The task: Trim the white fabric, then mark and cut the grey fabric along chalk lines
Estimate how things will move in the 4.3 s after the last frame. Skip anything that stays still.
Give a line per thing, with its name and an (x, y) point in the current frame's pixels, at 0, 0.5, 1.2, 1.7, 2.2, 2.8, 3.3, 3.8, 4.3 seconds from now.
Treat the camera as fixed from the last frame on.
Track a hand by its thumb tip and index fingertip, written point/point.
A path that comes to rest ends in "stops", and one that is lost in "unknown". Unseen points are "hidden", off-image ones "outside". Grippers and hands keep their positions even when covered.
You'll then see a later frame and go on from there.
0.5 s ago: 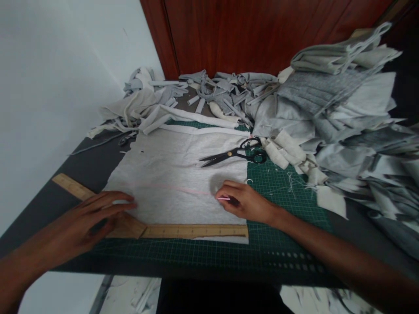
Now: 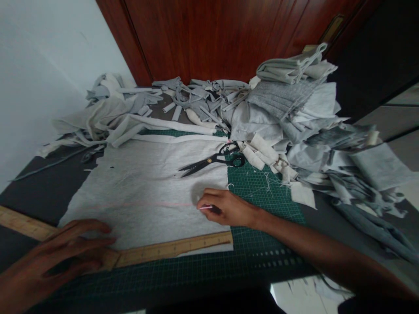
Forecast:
wooden ruler: hidden hidden (44, 230) (55, 231) stops
pink tailor's chalk: (206, 208) (205, 208) (206, 209) (218, 181) (248, 173) stops
black tailor's scissors: (211, 160) (211, 160) (211, 160) (211, 160) (211, 160) (211, 162) (245, 140) hidden hidden
right hand: (203, 212)/(200, 214) (203, 213)/(200, 215) (203, 213)/(201, 216) (218, 184)/(214, 185) (247, 164)/(242, 162) (237, 166)/(229, 160) (261, 156)/(256, 151) unknown

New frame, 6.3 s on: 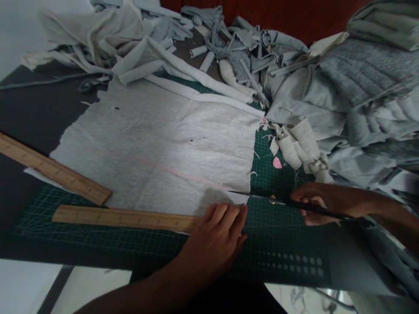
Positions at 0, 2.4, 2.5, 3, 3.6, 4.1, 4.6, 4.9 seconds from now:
black tailor's scissors: (275, 200) (274, 203) (277, 203) (265, 200) (255, 199) stops
right hand: (301, 225)/(310, 213) (304, 230)/(310, 222) (313, 236)/(311, 222) (297, 227)/(293, 222) (287, 236)/(283, 221) (281, 235)/(285, 221) (285, 213)/(285, 222) (283, 213)/(285, 222)

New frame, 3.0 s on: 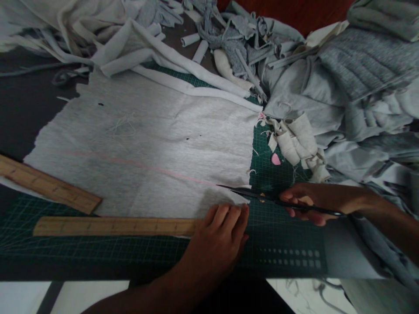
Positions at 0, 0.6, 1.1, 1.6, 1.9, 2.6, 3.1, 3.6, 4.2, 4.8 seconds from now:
black tailor's scissors: (264, 197) (255, 197) (253, 197) (252, 196) (252, 197) (252, 196) (251, 196) (251, 195) (241, 193) (228, 190)
right hand: (297, 224)/(292, 218) (288, 234)/(283, 218) (283, 233)/(285, 218) (288, 212)/(285, 219) (285, 212)/(284, 218) (281, 233)/(285, 219) (275, 214)/(283, 219) (272, 215)/(284, 218) (272, 224)/(273, 214) (258, 227)/(262, 213)

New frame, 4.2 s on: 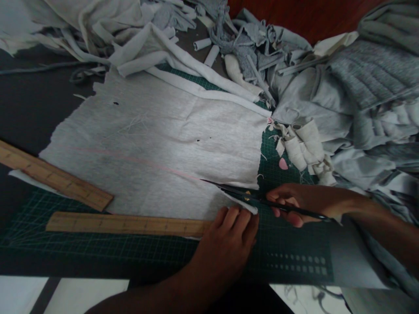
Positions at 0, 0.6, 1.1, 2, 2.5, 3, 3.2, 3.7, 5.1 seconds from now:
black tailor's scissors: (249, 195) (237, 192) (238, 192) (240, 192) (238, 192) (237, 192) (238, 192) (234, 192) (221, 188)
left hand: (258, 234)/(258, 214) (257, 236)/(258, 213) (260, 241)/(259, 215) (255, 256)/(251, 261) (255, 251)/(256, 250) (237, 249)/(234, 252) (198, 224)/(206, 218) (214, 236)/(217, 227) (218, 241)/(220, 229)
right hand: (283, 228)/(282, 218) (269, 230)/(270, 217) (266, 230)/(270, 215) (268, 227)/(272, 213) (266, 228)/(272, 213) (262, 225)/(271, 214) (262, 226)/(270, 214) (262, 229)/(264, 216) (244, 224)/(250, 214)

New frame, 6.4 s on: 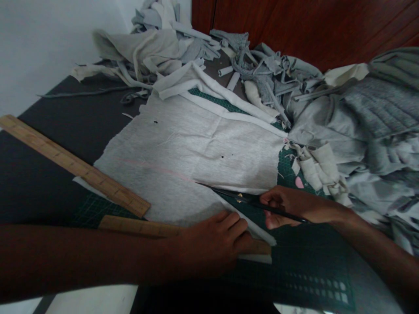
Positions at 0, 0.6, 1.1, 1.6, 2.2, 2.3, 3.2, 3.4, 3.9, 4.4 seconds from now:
black tailor's scissors: (242, 199) (240, 198) (240, 196) (235, 196) (223, 192) stops
right hand: (264, 233)/(274, 219) (263, 235)/(272, 221) (265, 231)/(277, 220) (265, 229)/(268, 220) (244, 228)/(258, 219) (244, 228)/(256, 218) (241, 230)/(259, 218) (242, 231)/(258, 218) (243, 228)/(259, 220) (241, 226)/(259, 218)

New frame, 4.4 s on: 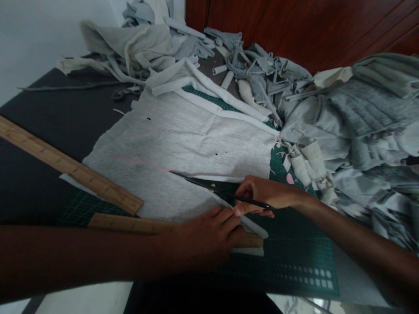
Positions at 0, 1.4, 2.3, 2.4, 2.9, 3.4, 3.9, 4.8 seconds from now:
black tailor's scissors: (215, 188) (200, 179) (193, 180) (193, 180) (193, 180) (193, 180) (194, 180) (181, 171)
left hand: (233, 250)/(237, 232) (234, 249)/(237, 233) (233, 248)/(235, 233) (233, 248)/(237, 232) (233, 248)/(237, 230) (233, 248)/(236, 231) (230, 245)/(234, 233) (227, 240)/(232, 233)
right hand: (234, 221)/(252, 213) (216, 207)/(235, 202) (208, 211)/(234, 203) (208, 211)/(236, 202) (206, 213)/(235, 204) (207, 213)/(231, 202) (207, 213)/(230, 202) (181, 188)/(203, 195)

